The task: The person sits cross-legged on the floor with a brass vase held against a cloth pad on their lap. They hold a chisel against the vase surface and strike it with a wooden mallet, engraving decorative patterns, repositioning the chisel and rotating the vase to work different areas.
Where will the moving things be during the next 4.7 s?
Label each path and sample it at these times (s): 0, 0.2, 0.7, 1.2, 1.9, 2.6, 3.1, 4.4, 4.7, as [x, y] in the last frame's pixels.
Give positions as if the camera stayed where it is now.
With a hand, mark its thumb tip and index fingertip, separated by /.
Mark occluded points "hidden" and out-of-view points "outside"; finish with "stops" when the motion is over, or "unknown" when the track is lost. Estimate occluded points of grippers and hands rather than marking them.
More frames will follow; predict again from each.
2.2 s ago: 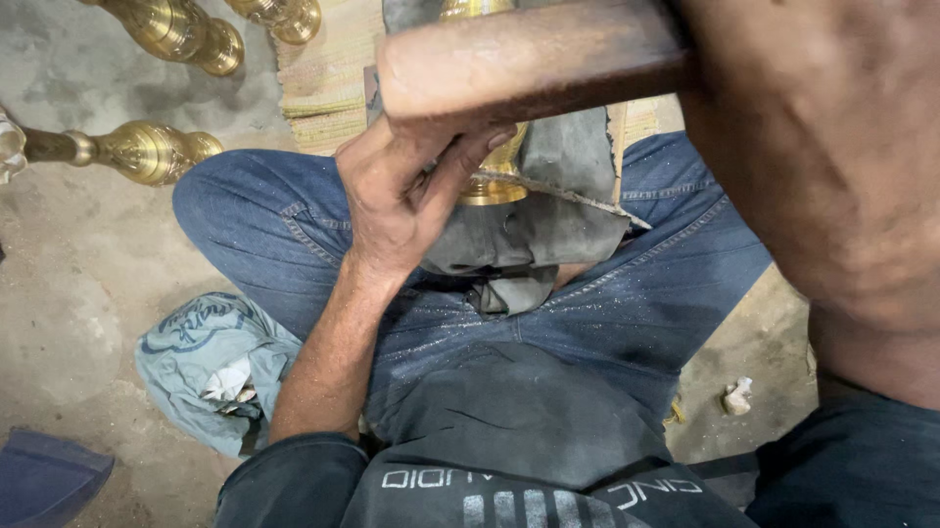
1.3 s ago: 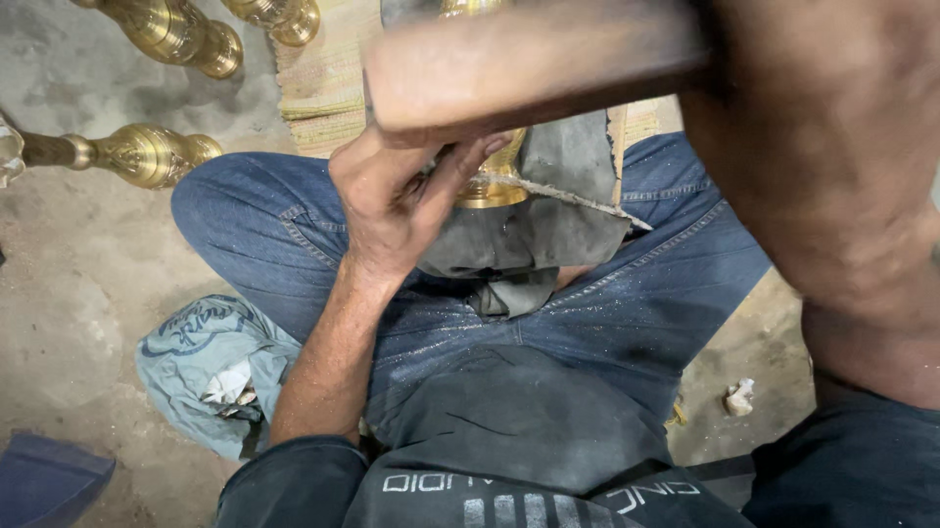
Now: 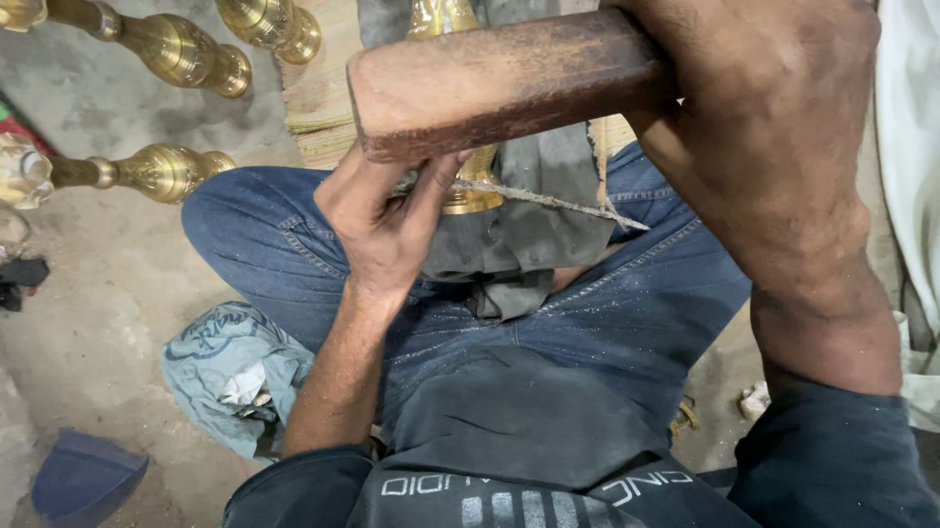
wooden block mallet: [536, 79] [530, 55] [532, 82] [543, 86] [530, 97] [552, 78] hidden [629, 51] [703, 34]
engraved brass vase: [458, 125] [458, 125] [458, 125] [458, 125] [458, 125] [458, 125] hidden [454, 85] [454, 85]
left hand: [455, 152]/[438, 129] [466, 148]/[442, 130] [461, 148]/[440, 132] [462, 152]/[449, 125] [461, 165]/[451, 145] [455, 178]/[445, 155] [329, 25]/[319, 5] [501, 136]/[489, 83] [503, 139]/[493, 79]
right hand: [698, 46]/[652, 16] [711, 43]/[670, 13] [707, 57]/[674, 26] [698, 65]/[666, 39] [683, 68]/[653, 49] [670, 74]/[652, 53] unknown

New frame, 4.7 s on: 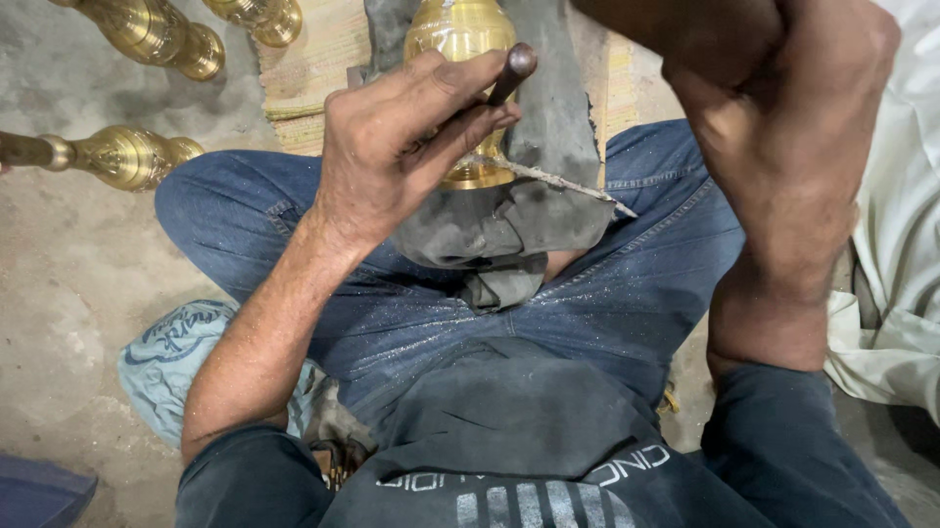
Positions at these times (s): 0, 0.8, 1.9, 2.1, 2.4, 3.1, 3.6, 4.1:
wooden block mallet: [698, 26] [710, 24] [652, 30] [724, 23] [631, 40] [642, 38] [758, 23] [651, 44]
left hand: [504, 124]/[499, 61] [508, 121]/[503, 54] [506, 119]/[504, 65] [503, 116]/[503, 62] [504, 120]/[502, 70] [509, 116]/[505, 65] [514, 118]/[513, 65] [512, 122]/[526, 61]
right hand: [732, 89]/[732, 39] [721, 80]/[751, 21] [717, 74]/[762, 1] [719, 77]/[759, 8] [702, 73]/outside [718, 65]/[769, 5] [723, 72]/[767, 29] [693, 57]/[750, 10]

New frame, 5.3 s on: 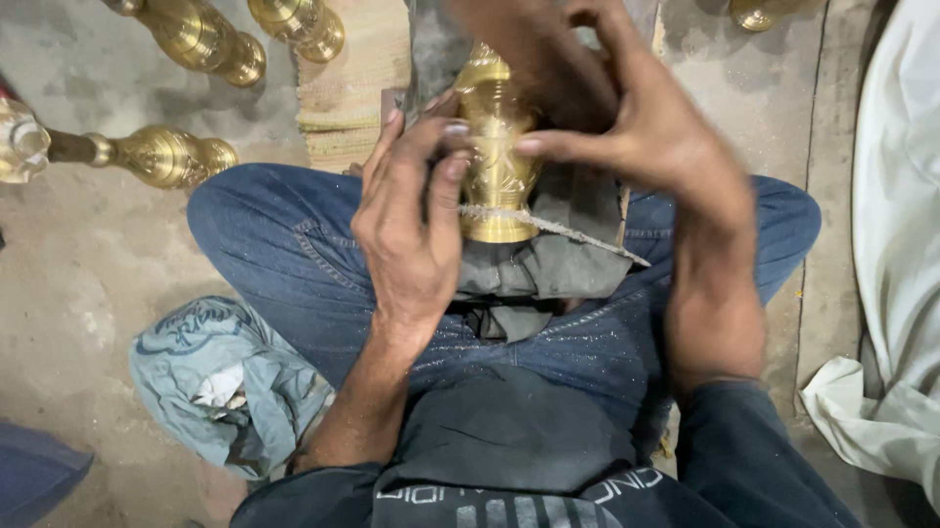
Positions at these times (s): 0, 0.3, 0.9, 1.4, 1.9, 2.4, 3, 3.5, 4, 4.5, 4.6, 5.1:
wooden block mallet: [540, 56] [508, 61] [599, 51] [600, 56] [598, 82] [615, 105] [611, 103] [656, 84] [762, 82] [603, 114] [690, 93] [615, 117]
dark metal chisel: [441, 141] [419, 121] [489, 124] [526, 120] [529, 149] hidden hidden [531, 142] [531, 145] [533, 151] stops
engraved brass vase: [496, 120] [493, 116] [497, 96] [503, 109] stops
left hand: [449, 153]/[445, 126] [431, 138]/[420, 107] [504, 159]/[485, 110] [530, 159]/[529, 111] [516, 180]/[514, 136] [523, 178]/[528, 130] [525, 178]/[526, 134] [531, 176]/[533, 126] [527, 181]/[531, 133] [522, 187]/[520, 146] [513, 186]/[515, 145] [518, 186]/[541, 138]
right hand: [510, 156]/[554, 9] [501, 157]/[561, 7] [554, 113]/[605, 30] [659, 97]/[689, 27] [670, 110]/[684, 61] [689, 118]/[720, 64] [681, 113]/[710, 54] [664, 103]/[711, 56] [665, 102]/[709, 79] [676, 106]/[699, 81] [669, 100]/[696, 75] [675, 90]/[707, 66]

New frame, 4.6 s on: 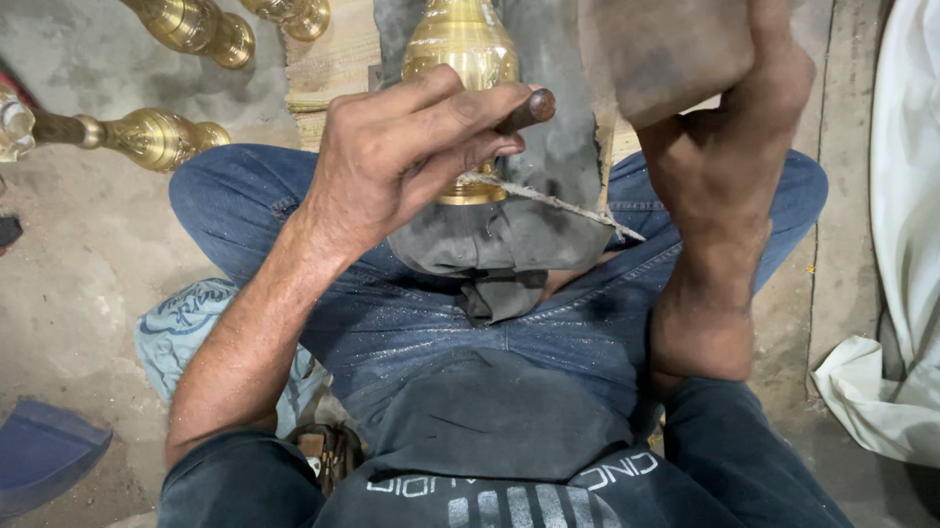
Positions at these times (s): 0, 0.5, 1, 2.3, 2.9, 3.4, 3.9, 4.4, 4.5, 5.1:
wooden block mallet: [673, 51] [597, 82] [731, 77] [626, 43] [596, 62] [636, 40] [714, 26] [622, 48] [775, 18] [799, 25]
dark metal chisel: [511, 120] [514, 123] [518, 126] [509, 115] [512, 109] [514, 104] [520, 103] [517, 104] [526, 101] [531, 106]
left hand: [493, 157]/[491, 113] [498, 157]/[516, 105] [503, 161]/[523, 103] [500, 148]/[499, 100] [511, 139]/[509, 86] [512, 139]/[516, 83] [515, 139]/[526, 79] [518, 139]/[521, 92] [509, 137]/[520, 81] [521, 134]/[536, 77]
right hand: [653, 61]/[675, 30] [659, 50]/[688, 20] [632, 48]/[668, 33] [675, 60]/outside [643, 60]/[681, 35] [639, 39]/[675, 23] [644, 47]/outside [644, 42]/outside [644, 38]/outside [670, 18]/outside

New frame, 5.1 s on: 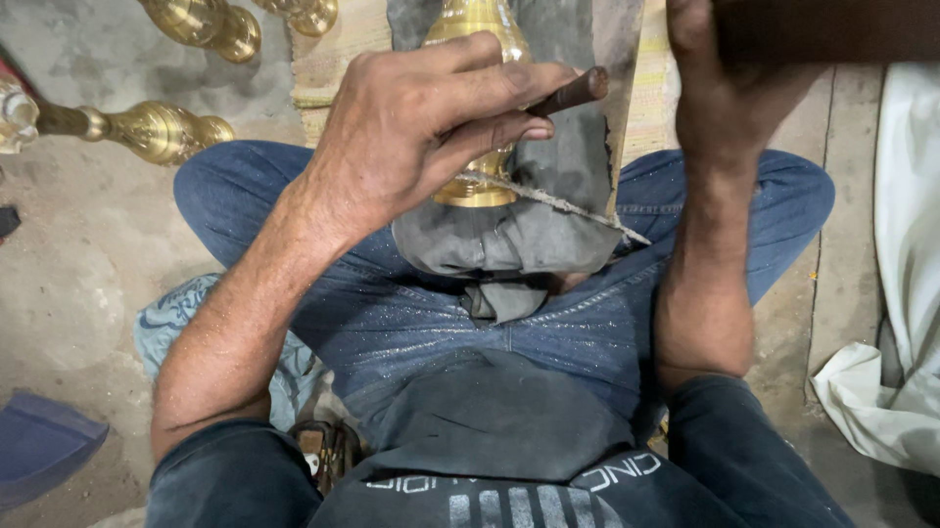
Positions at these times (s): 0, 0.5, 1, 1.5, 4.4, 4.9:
wooden block mallet: [815, 29] [719, 55] [708, 65] [818, 31] hidden hidden
dark metal chisel: [543, 106] [550, 103] [550, 105] [551, 110] [484, 72] [477, 70]
left hand: [532, 135]/[549, 77] [529, 135]/[557, 72] [529, 137]/[554, 79] [529, 141]/[559, 78] [498, 95]/[475, 33] [497, 102]/[472, 46]
right hand: [684, 19]/outside [700, 10]/outside [706, 11]/outside outside/[738, 7] unknown

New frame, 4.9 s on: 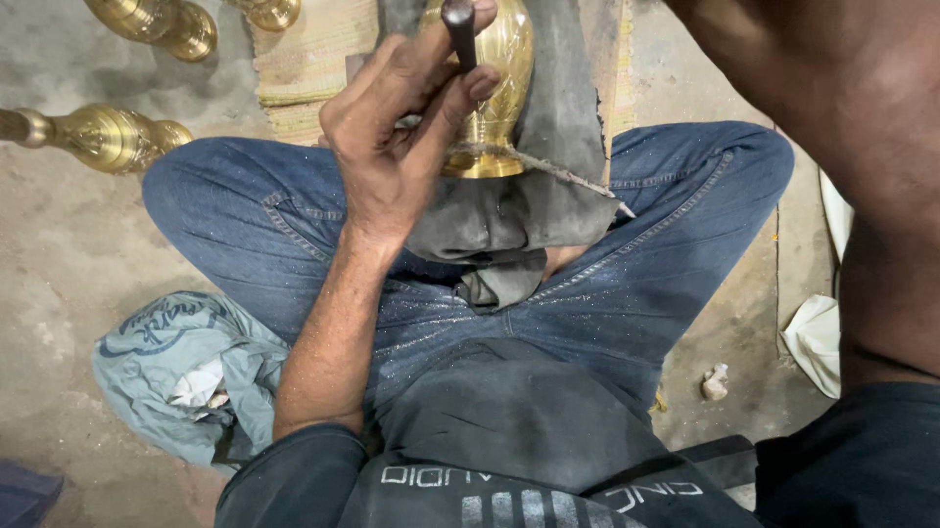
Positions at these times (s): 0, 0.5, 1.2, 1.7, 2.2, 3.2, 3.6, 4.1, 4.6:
wooden block mallet: hidden [540, 12] hidden hidden [513, 17] [521, 34] [523, 32] [504, 63] outside
dark metal chisel: [466, 51] [469, 64] [460, 57] [459, 63] [460, 67] [459, 86] [459, 87] [379, 95] [299, 102]
left hand: [486, 83]/[461, 26] [481, 89]/[462, 53] [482, 89]/[466, 37] [477, 100]/[456, 55] [480, 91]/[451, 44] [471, 105]/[456, 84] [466, 108]/[448, 91] [446, 122]/[438, 91] [328, 109]/[305, 77]

